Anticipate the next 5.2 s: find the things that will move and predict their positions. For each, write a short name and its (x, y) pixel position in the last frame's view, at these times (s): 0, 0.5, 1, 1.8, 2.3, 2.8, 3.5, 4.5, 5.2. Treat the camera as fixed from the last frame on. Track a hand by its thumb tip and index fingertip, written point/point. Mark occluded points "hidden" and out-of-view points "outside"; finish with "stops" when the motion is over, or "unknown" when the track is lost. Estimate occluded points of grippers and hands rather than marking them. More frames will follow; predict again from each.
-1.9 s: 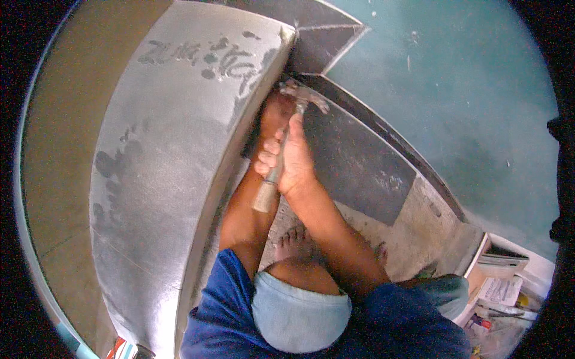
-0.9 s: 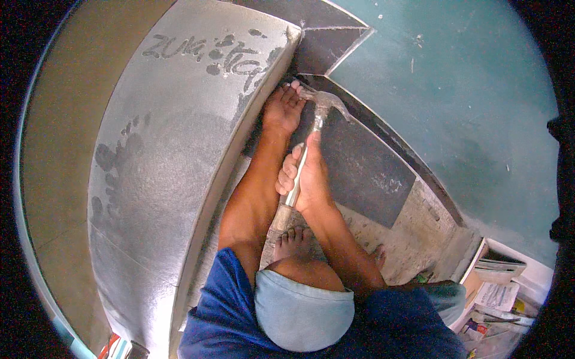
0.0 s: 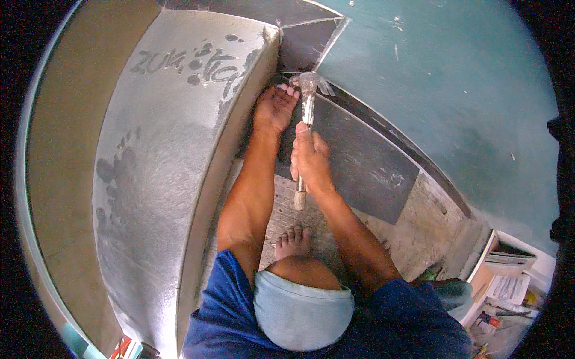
claw hammer with metal handle: (306, 127) (310, 132) (309, 131) (323, 134) (335, 167) (338, 173) (324, 228) (314, 232) (314, 232)
long metal nail: hidden (290, 80) (287, 81) (304, 108) (291, 94) (298, 123) (279, 141) hidden (252, 206)
left hand: (272, 86)/(278, 87) (285, 86)/(291, 83) (278, 87)/(285, 87) (303, 105)/(304, 108) (282, 104)/(279, 99) (286, 135)/(284, 129) (267, 157)/(264, 149) (259, 201)/(251, 190) (296, 183)/(298, 184)
right hand: (302, 123)/(298, 145) (308, 130)/(303, 149) (305, 131)/(302, 148) (320, 139)/(314, 155) (329, 178)/(331, 190) (334, 185)/(336, 195) (323, 238)/(333, 230) (408, 212)/(413, 207) (402, 192)/(401, 195)

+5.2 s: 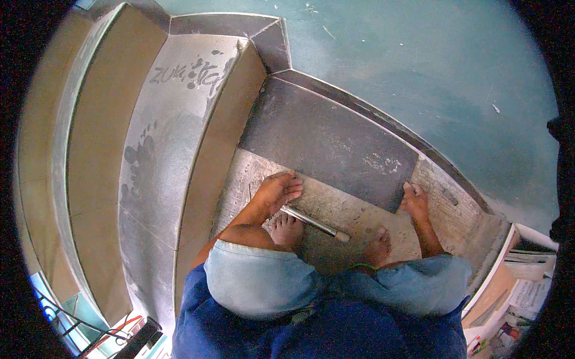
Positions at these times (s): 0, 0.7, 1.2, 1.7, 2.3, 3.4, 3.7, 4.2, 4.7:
claw hammer with metal handle: (307, 219) (307, 219) (307, 219) (307, 219) (307, 219) (267, 216) (262, 216) stops
left hand: (291, 173)/(295, 175) (289, 171)/(294, 172) (291, 168)/(296, 172) (290, 165)/(296, 172) (297, 170)/(302, 178) (272, 192)/(275, 191) (288, 174)/(296, 177) (283, 159)/(288, 168) (285, 160)/(290, 169)
right hand: (406, 185)/(407, 189) (409, 179)/(405, 185) (412, 174)/(402, 175) (413, 175)/(406, 177) stops

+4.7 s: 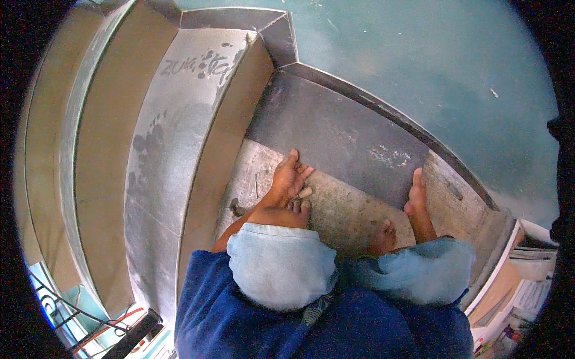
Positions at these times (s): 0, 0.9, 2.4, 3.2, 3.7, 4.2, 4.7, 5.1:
left hand: (293, 150)/(297, 160) (296, 150)/(299, 159) (312, 157)/(317, 168) stops

